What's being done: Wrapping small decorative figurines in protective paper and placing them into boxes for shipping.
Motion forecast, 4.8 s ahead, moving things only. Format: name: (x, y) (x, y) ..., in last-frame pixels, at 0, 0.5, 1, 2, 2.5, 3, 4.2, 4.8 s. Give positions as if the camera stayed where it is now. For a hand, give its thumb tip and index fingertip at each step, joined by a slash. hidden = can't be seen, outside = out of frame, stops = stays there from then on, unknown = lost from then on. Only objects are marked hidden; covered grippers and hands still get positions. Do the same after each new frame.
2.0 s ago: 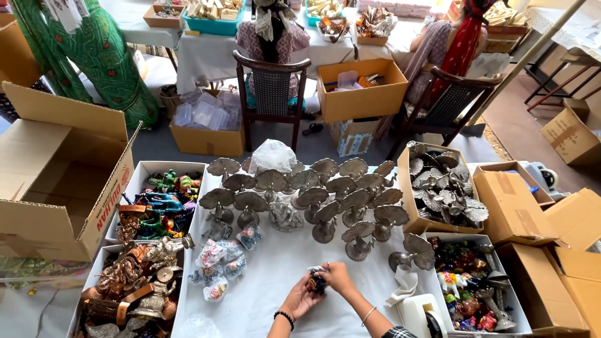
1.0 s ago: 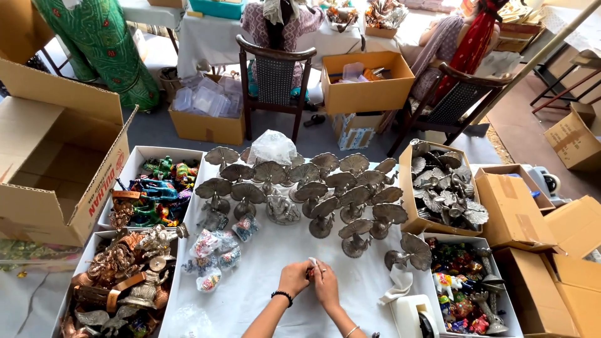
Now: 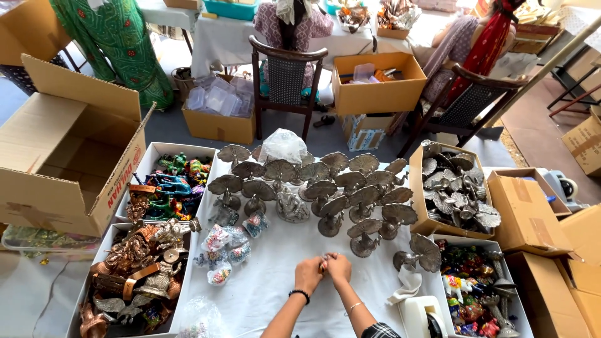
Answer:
small dark blue painted figurine: (322, 267) (325, 277) (321, 273) (323, 288) (318, 286) hidden hidden (323, 268)
small white wiping cloth: (327, 257) (328, 267) (322, 270) (328, 285) (327, 284) (326, 284) (337, 268) hidden
left hand: (323, 270)/(320, 263) (324, 271)/(321, 264) (321, 286)/(316, 266) (324, 286)/(321, 280) (319, 284)/(320, 285) (317, 279)/(314, 279) (332, 271)/(329, 272) (332, 281)/(327, 265)
right hand: (329, 255)/(327, 253) (326, 277)/(322, 268) (321, 276)/(318, 263) (324, 282)/(324, 271) unknown

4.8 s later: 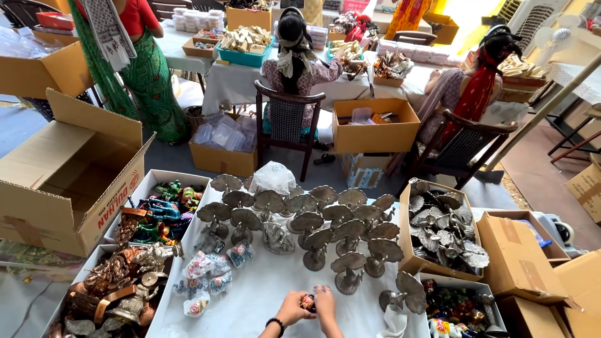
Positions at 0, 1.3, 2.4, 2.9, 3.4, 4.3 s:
small dark blue painted figurine: (307, 301) (299, 318) (294, 324) (298, 327) (286, 326) hidden
left hand: (315, 316)/(311, 299) (308, 294)/(325, 282) (286, 284)/(307, 288) (298, 295)/(304, 302) (284, 299)/(302, 300) (300, 325)/(303, 317)
right hand: (314, 289)/(313, 286) (303, 293)/(304, 281) (299, 310)/(292, 299) (304, 313)/(298, 307) (289, 308)/(286, 303) (308, 318)/(315, 303)

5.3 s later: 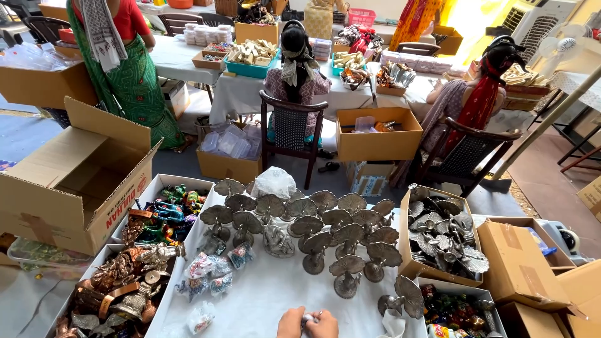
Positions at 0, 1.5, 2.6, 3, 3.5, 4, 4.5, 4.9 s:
small white wiping cloth: hidden (317, 314) (322, 330) (320, 331) (319, 321) (297, 326) (300, 327) (301, 329)
left hand: (305, 317)/(304, 314) (304, 324)/(298, 290) (312, 332)/(309, 313) (311, 330)/(309, 320) (302, 326)/(298, 314) (295, 334)/(295, 318) (294, 332)/(294, 329) (294, 332)/(294, 330)

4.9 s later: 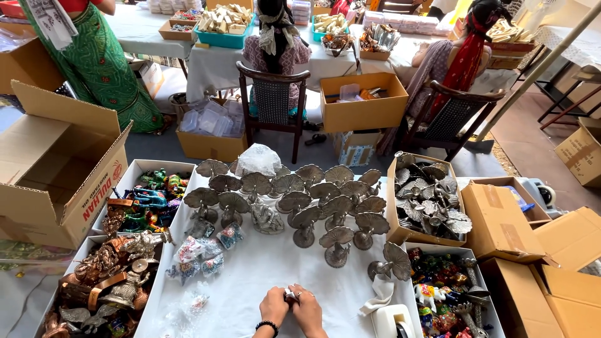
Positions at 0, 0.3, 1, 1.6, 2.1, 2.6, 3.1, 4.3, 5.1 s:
small dark blue painted figurine: (289, 300) (290, 286) (293, 285) (290, 282) (300, 285) (298, 282) (301, 290) (298, 284) (296, 286)
small white wiping cloth: (291, 295) (293, 295) (306, 279) (297, 278) (311, 286) (306, 287) (307, 287) (306, 285) (295, 278)
left hand: (285, 298)/(285, 296) (283, 287)/(285, 281) (295, 291)/(293, 273) (294, 287)/(286, 260) (300, 291)/(297, 271) (299, 285)/(299, 278) (301, 289)/(302, 284) (302, 287)/(300, 282) (298, 289)/(296, 285)
right hand: (290, 298)/(289, 285) (300, 299)/(291, 288) (306, 280)/(303, 276) (298, 281)/(295, 273) (311, 282)/(308, 277) (307, 282)/(305, 277) (307, 281)/(304, 279) (307, 279)/(304, 277) (301, 280)/(299, 274)

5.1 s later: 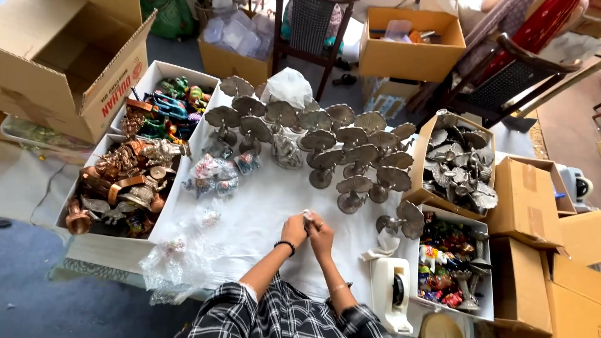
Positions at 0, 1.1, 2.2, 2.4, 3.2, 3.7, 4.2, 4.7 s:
small dark blue painted figurine: (306, 223) (300, 217) (300, 221) (303, 220) (294, 224) (292, 227) (309, 237) (306, 231)
small white wiping cloth: (307, 216) (297, 222) (314, 216) (320, 214) (298, 214) (296, 216) (323, 221) (328, 214)
left hand: (308, 227)/(306, 223) (295, 226)/(299, 213) (300, 230)/(298, 197) (309, 227)/(304, 208) (299, 230)/(292, 204) (297, 231)/(300, 215) (297, 236)/(296, 228) (298, 236)/(302, 222)
right hand: (313, 219)/(312, 213) (303, 226)/(301, 217) (308, 217)/(306, 210) (320, 212)/(319, 208) (307, 224)/(303, 214) (308, 225)/(303, 214) (320, 229)/(318, 217) (330, 215)/(330, 209)

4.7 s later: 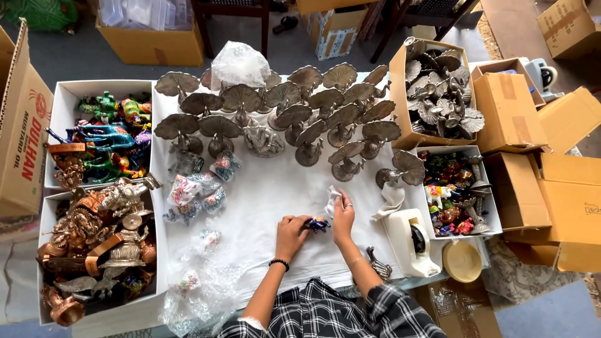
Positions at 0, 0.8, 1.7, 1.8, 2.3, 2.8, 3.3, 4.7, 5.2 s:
small dark blue painted figurine: (316, 224) (310, 222) (311, 223) (309, 226) (295, 230) (295, 231) (296, 231) (297, 219) (294, 229)
small white wiping cloth: (332, 199) (319, 224) (325, 221) (320, 211) (303, 226) (297, 223) (292, 229) (297, 204) (303, 204)
left hand: (310, 232)/(310, 217) (306, 228)/(307, 225) (305, 232)/(301, 231) (305, 232)/(301, 231) (291, 232)/(290, 229) (289, 207)/(301, 204) (283, 209)/(297, 213) (291, 216)/(292, 209) (283, 216)/(297, 211)
right hand: (334, 200)/(332, 193) (322, 229)/(319, 213) (325, 215)/(322, 216) (322, 214)/(317, 208) (304, 230)/(298, 219) (302, 231)/(295, 219) (299, 225)/(290, 216) (303, 208)/(300, 198) (301, 210)/(301, 191)

